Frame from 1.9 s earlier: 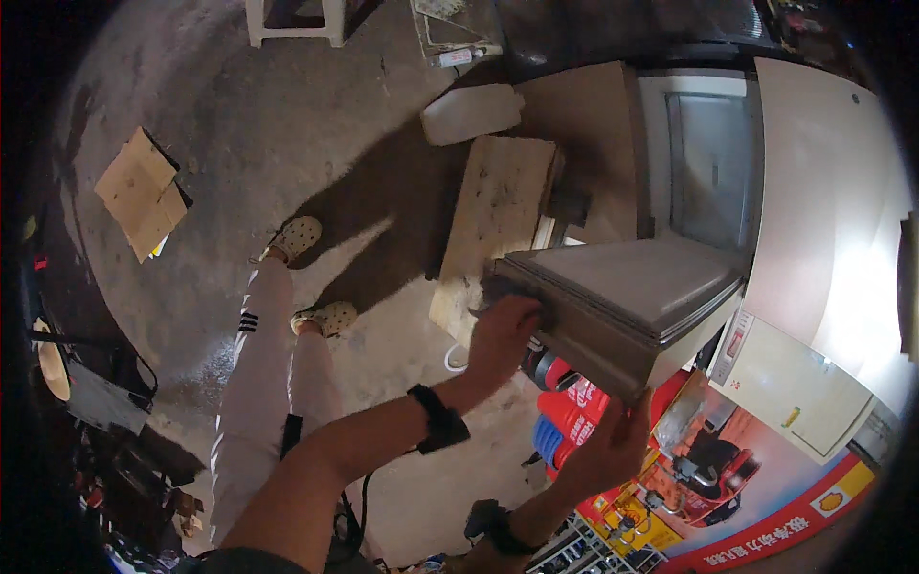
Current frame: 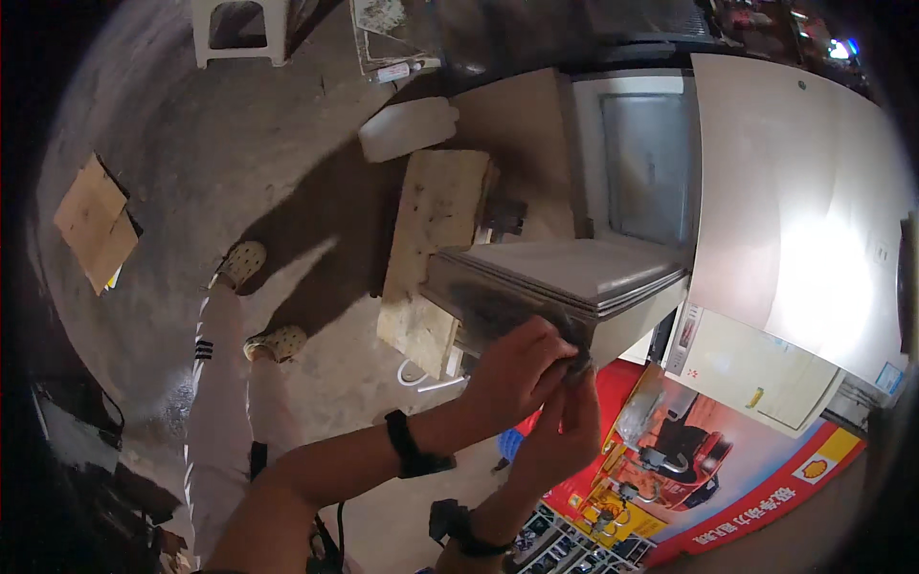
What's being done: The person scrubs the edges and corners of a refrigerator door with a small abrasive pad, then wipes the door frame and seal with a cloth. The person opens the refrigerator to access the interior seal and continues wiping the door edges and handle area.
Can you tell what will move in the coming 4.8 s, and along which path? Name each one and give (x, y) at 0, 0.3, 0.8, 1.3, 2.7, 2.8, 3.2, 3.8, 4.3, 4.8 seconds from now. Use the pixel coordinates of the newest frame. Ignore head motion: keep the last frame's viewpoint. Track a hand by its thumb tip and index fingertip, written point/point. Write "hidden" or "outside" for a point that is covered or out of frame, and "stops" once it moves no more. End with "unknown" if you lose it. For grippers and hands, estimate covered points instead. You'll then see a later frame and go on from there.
gray cleaning cloth: (574, 359) (539, 294) (461, 282) (398, 264) (387, 311) (405, 314) (411, 311) (411, 311) (413, 316) (407, 331)
small lower refrigerator door: (560, 294) (561, 289) (565, 304) (557, 313) (553, 331) stops
left hand: (566, 360)/(571, 342) (550, 326)/(552, 308) (492, 328)/(510, 310) (402, 284)/(410, 275) (406, 303)/(405, 300) (419, 303)/(420, 298) (427, 311)/(431, 305) (431, 307)/(429, 306) (429, 322)/(430, 314) (410, 332)/(419, 320)
right hand: (559, 386)/(587, 370) (562, 385)/(591, 368) (562, 408)/(590, 395) (558, 420)/(585, 406) (550, 453)/(575, 440) (550, 453)/(576, 440) (550, 453)/(578, 439) (547, 451)/(577, 436) (547, 455)/(578, 439) (554, 441)/(583, 429)

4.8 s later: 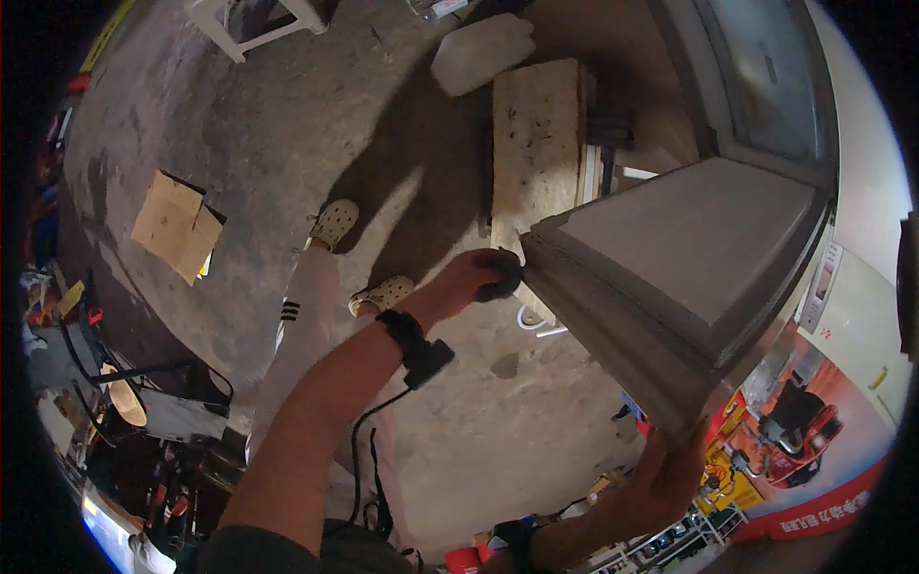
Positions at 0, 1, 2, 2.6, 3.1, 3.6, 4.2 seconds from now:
gray cleaning cloth: (501, 276) (472, 363) (688, 270) (691, 249) (801, 244) hidden hidden
small lower refrigerator door: (678, 273) (734, 196) stops
large upper refrigerator door: (872, 172) (872, 172) (872, 172) hidden hidden hidden (841, 430)
left hand: (504, 277)/(516, 261) (442, 363)/(464, 326) unknown
right hand: (664, 436)/(705, 420) (480, 410)/(553, 364) (689, 247)/(694, 228) (677, 237)/(701, 249) (799, 215)/(796, 221) (787, 483)/(786, 475) outside/(726, 570)

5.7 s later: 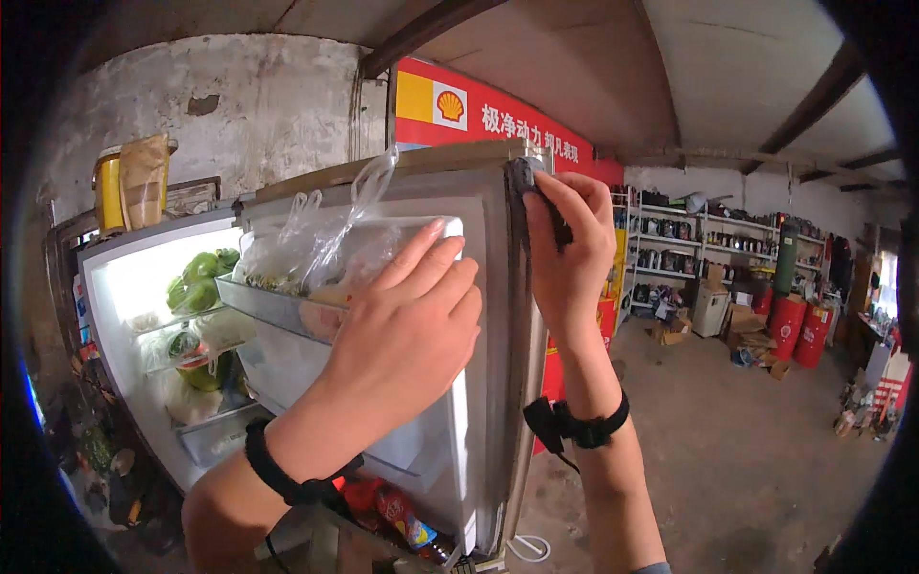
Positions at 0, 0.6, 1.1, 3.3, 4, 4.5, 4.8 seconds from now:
gray cleaning cloth: (534, 187) (521, 409) (524, 513) (452, 570) (496, 541) (425, 425) (381, 310)
large upper refrigerator door: (409, 344) (412, 371) (425, 376) hidden (340, 389) (321, 392) (310, 392)
left hand: (464, 328)/(468, 297) (434, 318)/(456, 291) (439, 309)/(463, 286) unknown
right hand: (535, 207)/(542, 184) (520, 423)/(521, 417) (525, 515)/(528, 501) outside/(451, 570) (522, 537)/(501, 524) (419, 427)/(426, 365) (366, 301)/(400, 241)

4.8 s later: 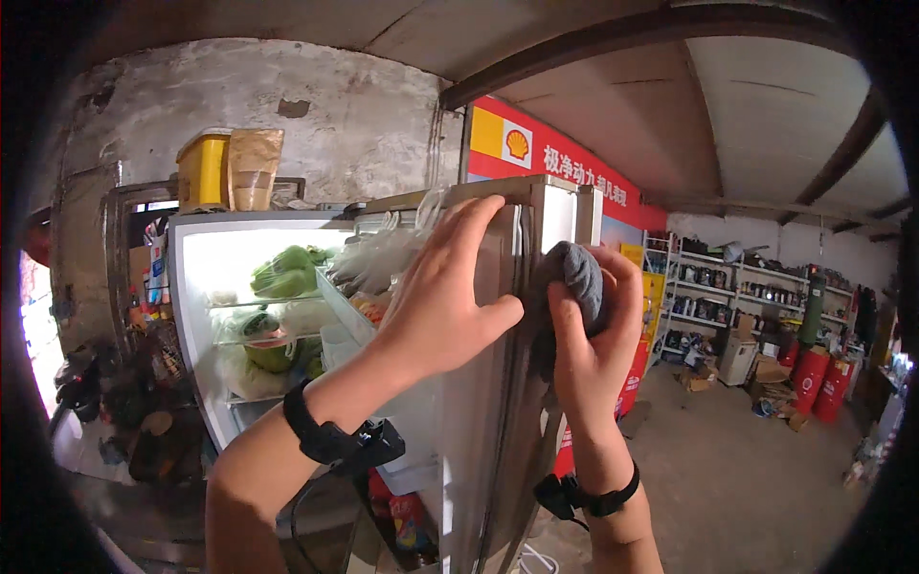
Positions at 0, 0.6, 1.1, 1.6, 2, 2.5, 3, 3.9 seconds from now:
gray cleaning cloth: (569, 294) (542, 244) (569, 330) (566, 424) (561, 353) (545, 429) (564, 396) (544, 490)
large upper refrigerator door: (459, 359) (451, 373) (465, 378) (485, 372) (494, 367) (492, 370) (491, 367) (472, 371)
left hand: (504, 294)/(490, 197) (517, 291)/(501, 198) (527, 282)/(526, 200) (549, 269)/(544, 204) (548, 270)/(543, 203) (556, 267)/(561, 206) (555, 265)/(564, 206) (557, 387)/(592, 334)
right hand: (562, 289)/(583, 262) (532, 257)/(555, 228) (555, 333)/(572, 319) (556, 429)/(568, 416) (553, 362)/(573, 342) (536, 430)/(554, 416) (549, 405)/(569, 398) (561, 473)/(556, 466)

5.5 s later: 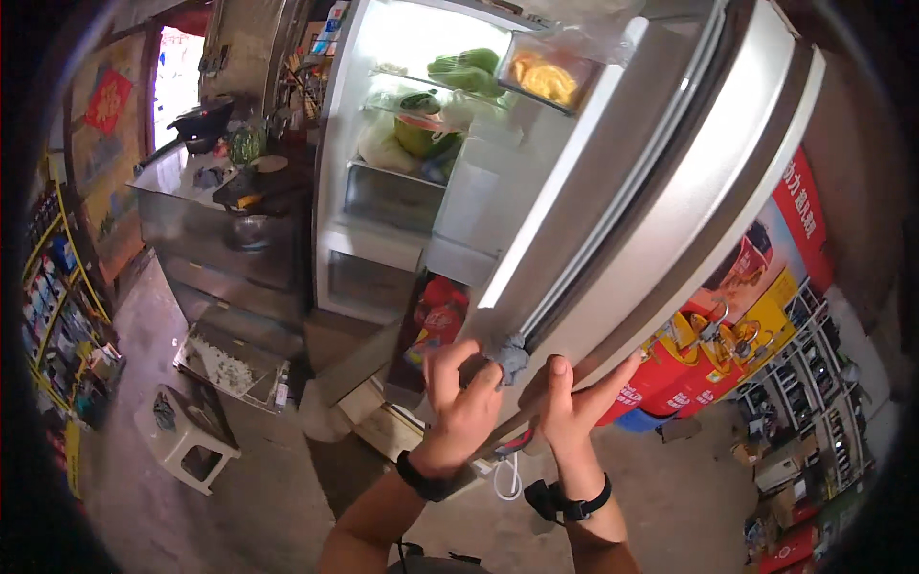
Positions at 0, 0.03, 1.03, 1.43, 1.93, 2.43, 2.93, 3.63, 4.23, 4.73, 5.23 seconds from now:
gray cleaning cloth: (510, 359) (509, 359) (549, 354) (542, 349) (490, 406) (457, 432) (439, 433) (439, 440) (438, 475) (457, 453) (463, 456)
large upper refrigerator door: (603, 230) (596, 227) (639, 234) (631, 272) (621, 294) (574, 315) (561, 312) (549, 311) (564, 309) (553, 314) (569, 308)
left hand: (495, 370)/(501, 360) (494, 370)/(499, 362) (550, 357)/(552, 322) (545, 358)/(538, 329) (498, 413)/(483, 391) (467, 442)/(447, 419) (453, 443)/(433, 424) (443, 444)/(437, 427) (436, 473)/(432, 460) (459, 458)/(453, 448) (465, 459)/(461, 450)
right hand: (554, 360)/(632, 334) (554, 361)/(632, 336) (584, 367)/(644, 342) (584, 365)/(647, 338) (600, 359)/(653, 332) (606, 346)/(648, 326) (592, 345)/(631, 321) (601, 341)/(644, 320) (620, 344)/(650, 324) (634, 347)/(658, 327) (639, 350)/(659, 331)

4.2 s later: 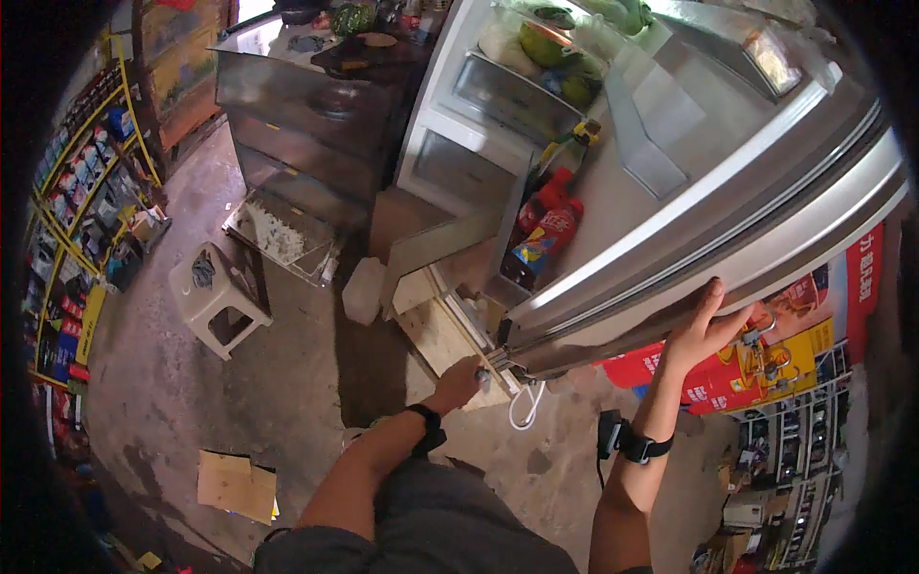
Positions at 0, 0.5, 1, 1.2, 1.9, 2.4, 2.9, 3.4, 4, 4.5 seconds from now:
gray cleaning cloth: (481, 376) (513, 356) (519, 361) (545, 360) (592, 362) hidden (769, 259) (834, 163) (753, 253) (758, 255)
large upper refrigerator door: (696, 222) (684, 229) (697, 226) (698, 228) (736, 204) (734, 172) (741, 161) (730, 160) (736, 164) (731, 170)
left hand: (481, 374)/(480, 359) (514, 362)/(510, 350) (520, 364)/(518, 354) (543, 367)/(543, 351) (584, 367)/(598, 349) unknown
right hand: (720, 282)/(745, 277) (730, 290)/(748, 283) (731, 296)/(747, 289) (729, 296)/(749, 289) (710, 301)/(735, 295) (689, 289)/(704, 276) (704, 306)/(701, 278) (692, 295)/(696, 275) (725, 341)/(703, 295) (707, 347)/(686, 300)

